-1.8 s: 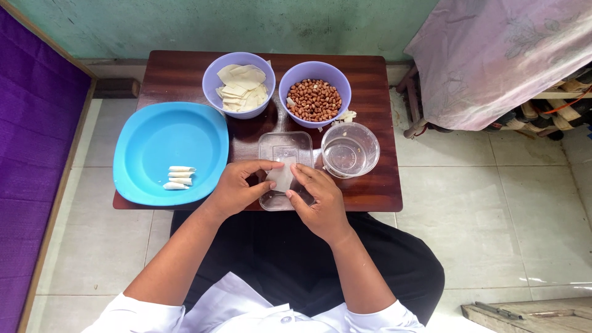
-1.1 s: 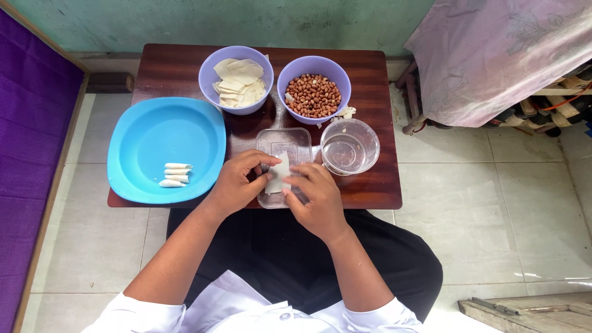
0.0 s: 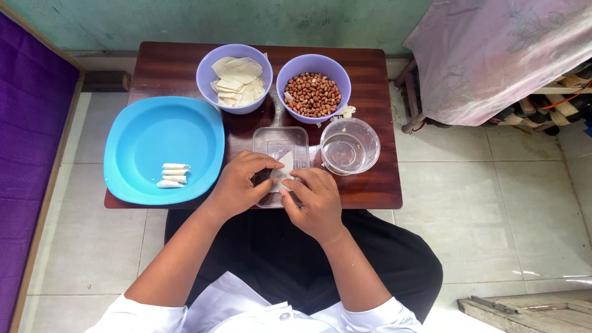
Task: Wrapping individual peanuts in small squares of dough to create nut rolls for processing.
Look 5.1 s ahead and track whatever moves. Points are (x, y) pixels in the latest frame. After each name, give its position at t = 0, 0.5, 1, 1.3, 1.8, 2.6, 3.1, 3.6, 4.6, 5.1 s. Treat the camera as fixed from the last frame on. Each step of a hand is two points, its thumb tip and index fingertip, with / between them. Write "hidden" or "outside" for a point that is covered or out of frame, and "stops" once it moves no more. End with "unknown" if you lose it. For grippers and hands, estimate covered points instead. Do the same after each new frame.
small white dough square: (282, 173) (283, 170) (282, 174) (274, 166) stops
left hand: (275, 180)/(281, 167) (276, 180)/(282, 165) (272, 178)/(282, 161) (262, 172)/(276, 150) (269, 173)/(274, 154) (275, 183)/(275, 159) stops
right hand: (282, 188)/(284, 183) (282, 187)/(285, 186) (267, 200)/(284, 169) (262, 207)/(279, 168) (269, 213)/(287, 164) (269, 211)/(282, 167) (269, 209)/(286, 160) (267, 210)/(284, 161) (269, 209)/(285, 162) (268, 209)/(282, 166)

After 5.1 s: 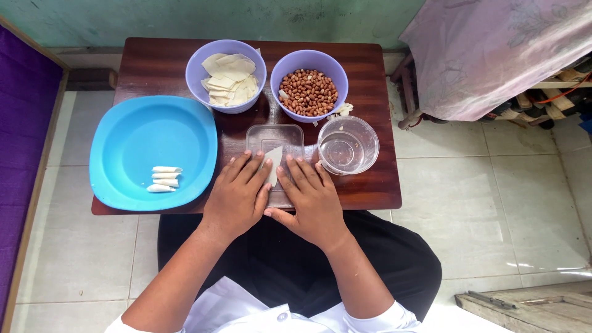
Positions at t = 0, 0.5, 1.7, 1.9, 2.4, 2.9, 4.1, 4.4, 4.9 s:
small white dough square: (274, 166) (272, 166) (276, 160) (275, 160) (276, 163) (275, 162) (270, 170) (270, 171) (268, 181)
left hand: (270, 185)/(270, 161) (270, 186)/(267, 153) (273, 188)/(275, 165) (272, 187)/(274, 159) (274, 187)/(274, 161) (272, 187)/(273, 157) (268, 185)/(267, 166) (258, 178)/(262, 170) (256, 179)/(259, 170)
right hand: (264, 213)/(278, 168) (265, 213)/(277, 168) (264, 212)/(277, 168) (264, 212)/(278, 164) (265, 211)/(283, 162) (264, 212)/(281, 161) (263, 214)/(279, 168) (263, 212)/(285, 160) (267, 220)/(279, 190)

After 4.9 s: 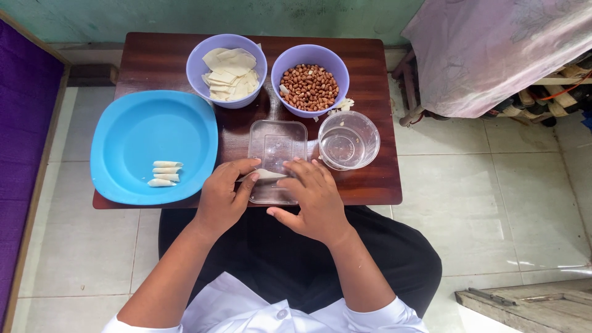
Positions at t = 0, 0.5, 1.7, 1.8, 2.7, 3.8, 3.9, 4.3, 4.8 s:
small white dough square: (269, 175) (265, 176) (274, 183) (278, 182) (285, 176) (274, 169) (274, 170) (273, 173) (275, 177)
left hand: (257, 173)/(260, 165) (261, 177)/(255, 161) (270, 187)/(271, 184) (271, 186)/(271, 184) (274, 178)/(276, 171) (272, 173)/(276, 157) (272, 174)/(278, 158) (267, 175)/(278, 156) (267, 176)/(279, 166)
right hand: (267, 214)/(279, 184) (272, 214)/(275, 184) (280, 194)/(278, 184) (283, 191)/(284, 182) (292, 184)/(290, 174) (277, 190)/(276, 188) (276, 189)/(275, 188) (273, 191)/(277, 183) (270, 193)/(281, 184)

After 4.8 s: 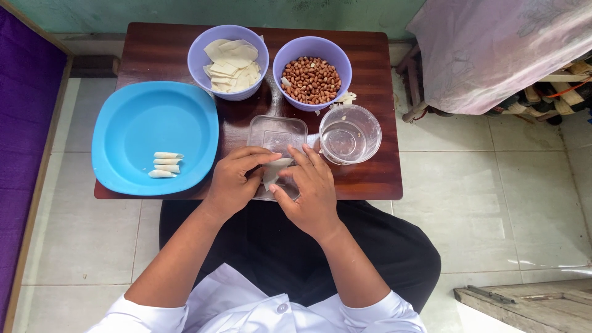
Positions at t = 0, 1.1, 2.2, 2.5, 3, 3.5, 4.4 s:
left hand: (268, 168)/(280, 158) (257, 167)/(278, 148) (269, 172)/(279, 155) (269, 168)/(276, 154) (269, 185)/(272, 186) (299, 92)/(305, 86) (304, 89)/(307, 87)
right hand: (270, 185)/(281, 176) (265, 190)/(273, 172) (275, 180)/(283, 168) (275, 180)/(281, 168) (297, 188)/(299, 177) (329, 95)/(330, 96) (322, 93)/(324, 89)

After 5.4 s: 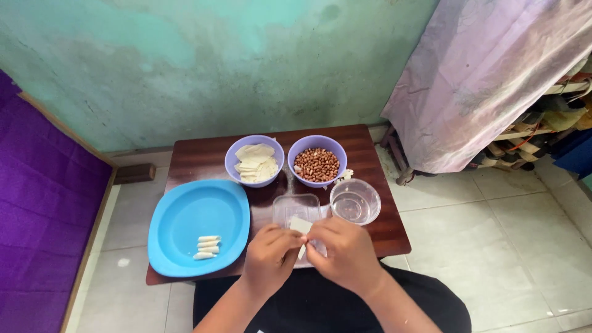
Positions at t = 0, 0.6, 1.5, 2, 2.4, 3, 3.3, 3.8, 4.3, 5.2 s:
left hand: (300, 237)/(302, 243) (290, 246)/(294, 246) (298, 247)/(299, 230) (301, 248)/(298, 229) (299, 247)/(296, 225) (300, 244)/(295, 221) (298, 242)/(296, 234) (292, 235)/(295, 233) (289, 238)/(298, 233) (283, 235)/(297, 236)
right hand: (312, 239)/(312, 242) (300, 248)/(299, 246) (298, 240)/(299, 236) (298, 240)/(299, 236) (301, 237)/(301, 233) (304, 235)/(303, 230) (304, 234)/(304, 230) (305, 235)/(306, 230) stops

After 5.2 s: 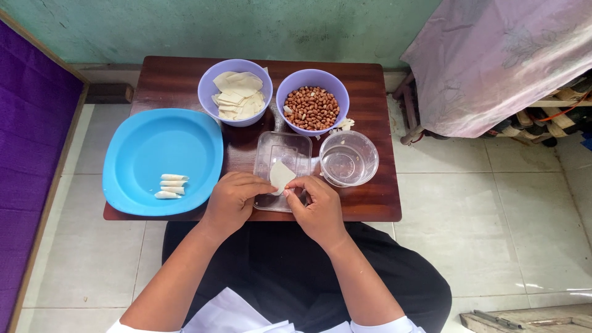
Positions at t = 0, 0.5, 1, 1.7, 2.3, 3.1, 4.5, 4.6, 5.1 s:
small white dough square: (281, 177) (281, 178) (281, 177) (280, 179) (279, 181) (275, 202) (279, 208) stops
left hand: (259, 187)/(274, 191) (270, 193)/(276, 192) (274, 194)/(275, 194) (273, 196)/(275, 193) (276, 199)/(276, 197) (271, 199)/(266, 193) (279, 210)/(274, 203) stops
right hand: (285, 191)/(286, 188) (283, 191)/(285, 189) (281, 194)/(281, 192) (280, 198)/(279, 195) (278, 201)/(278, 195) (281, 199)/(283, 198) (278, 205)/(282, 201) stops

